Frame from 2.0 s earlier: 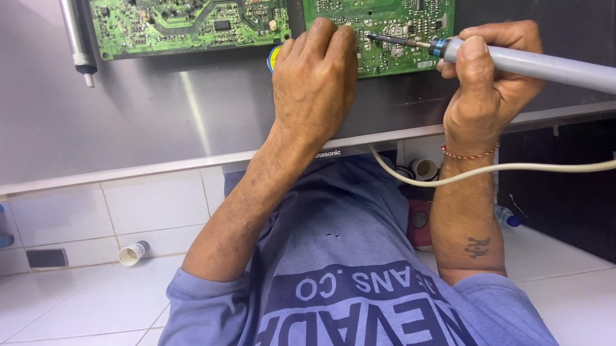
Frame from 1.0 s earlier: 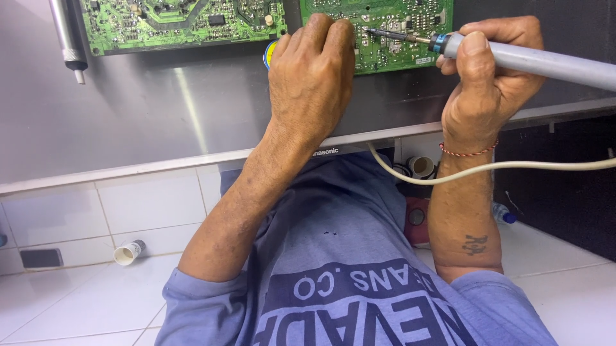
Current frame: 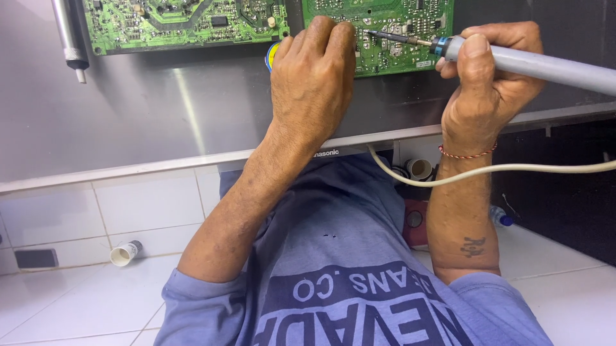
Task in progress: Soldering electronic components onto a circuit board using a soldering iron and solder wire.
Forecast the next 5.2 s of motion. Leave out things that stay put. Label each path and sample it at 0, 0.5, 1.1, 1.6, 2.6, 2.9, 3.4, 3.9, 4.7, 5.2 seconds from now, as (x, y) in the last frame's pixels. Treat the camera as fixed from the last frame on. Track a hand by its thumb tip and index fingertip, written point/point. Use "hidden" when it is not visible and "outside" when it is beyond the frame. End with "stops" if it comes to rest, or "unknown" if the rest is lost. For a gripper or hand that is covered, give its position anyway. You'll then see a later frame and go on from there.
grey soldering iron: (519, 62) (519, 62) (519, 62) (520, 63) (525, 65) (541, 72) (538, 86) (538, 78) (534, 59) (548, 55)
thin solder wire: hidden hidden hidden hidden hidden hidden hidden (324, 66) (304, 60) hidden
left hand: (340, 39)/(343, 46) (337, 40)/(343, 45) (338, 41)/(342, 46) (337, 41)/(342, 44) (337, 44)/(341, 43) (341, 39)/(346, 34) (343, 30)/(341, 30) (312, 69)/(309, 71) (289, 73)/(295, 62) (303, 73)/(304, 73)
right hand: (477, 37)/(475, 40) (475, 38)/(475, 40) (476, 37)/(473, 40) (477, 39)/(474, 41) (483, 40)/(481, 41) (507, 47)/(500, 44) (505, 54)/(506, 43) (512, 49)/(529, 55) (521, 52)/(509, 36) (567, 50)/(545, 16)

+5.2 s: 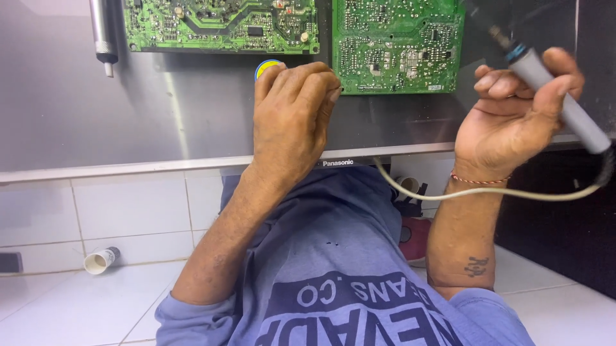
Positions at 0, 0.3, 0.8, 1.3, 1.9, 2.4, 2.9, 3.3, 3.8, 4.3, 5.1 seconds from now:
grey soldering iron: (551, 88) (537, 76) (512, 78) (501, 134) (526, 39) (534, 101) (514, 122) (544, 46) (505, 77) (484, 87) (458, 86)
darker green square circuit board: (398, 34) (398, 34) (398, 34) (410, 55) (409, 50) (426, 36) (422, 34) (413, 36) (400, 39) (397, 41) (389, 26)
thin solder wire: hidden hidden hidden (346, 91) (355, 95) (358, 103) (355, 101) (356, 102) (359, 104) (356, 101) (342, 80)
left hand: (335, 86)/(336, 85) (334, 91)/(337, 91) (336, 91)/(337, 90) (334, 87)/(335, 92) (339, 93)/(338, 95) (340, 101)/(344, 103) (339, 103)/(341, 102) (339, 101)/(343, 99) (345, 103)/(345, 103) (344, 99)/(343, 100) (332, 86)/(332, 87)
right hand: (570, 85)/(548, 55) (522, 72)/(547, 34) (483, 72)/(515, 31) (470, 129)/(502, 94) (505, 13)/(500, 0) (515, 95)/(538, 56) (493, 119)/(514, 85) (524, 40)/outside (476, 71)/(504, 32) (431, 92)/(484, 49) (406, 86)/(462, 44)

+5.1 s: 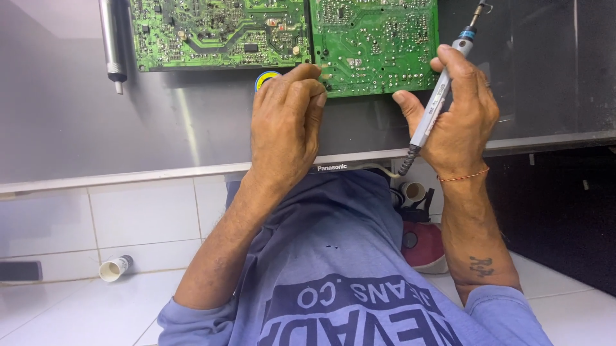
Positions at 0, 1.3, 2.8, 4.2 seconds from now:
grey soldering iron: (441, 88) (509, 45) (503, 48) (510, 46)
thin solder wire: (329, 87) (341, 65) stops
left hand: (321, 94)/(320, 95) (334, 62)/(326, 65) stops
right hand: (393, 91)/(442, 50) (498, 29)/(469, 38) (478, 36)/(457, 46) (479, 33)/(458, 44)

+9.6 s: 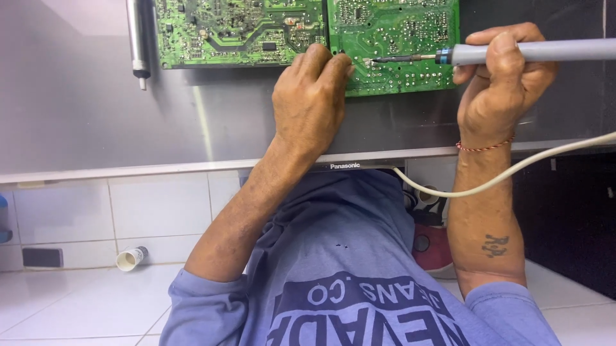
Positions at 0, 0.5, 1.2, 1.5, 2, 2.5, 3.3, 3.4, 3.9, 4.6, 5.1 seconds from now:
grey soldering iron: (529, 52) (528, 52) (528, 52) (528, 52) (529, 52) (527, 52) (514, 89) stops
right hand: (499, 37)/(476, 48) (495, 38)/(472, 50) (495, 40)/(472, 49) (495, 38)/(472, 48) (496, 39)/(476, 49) (494, 40)/(473, 49) (491, 73)/(473, 77) stops

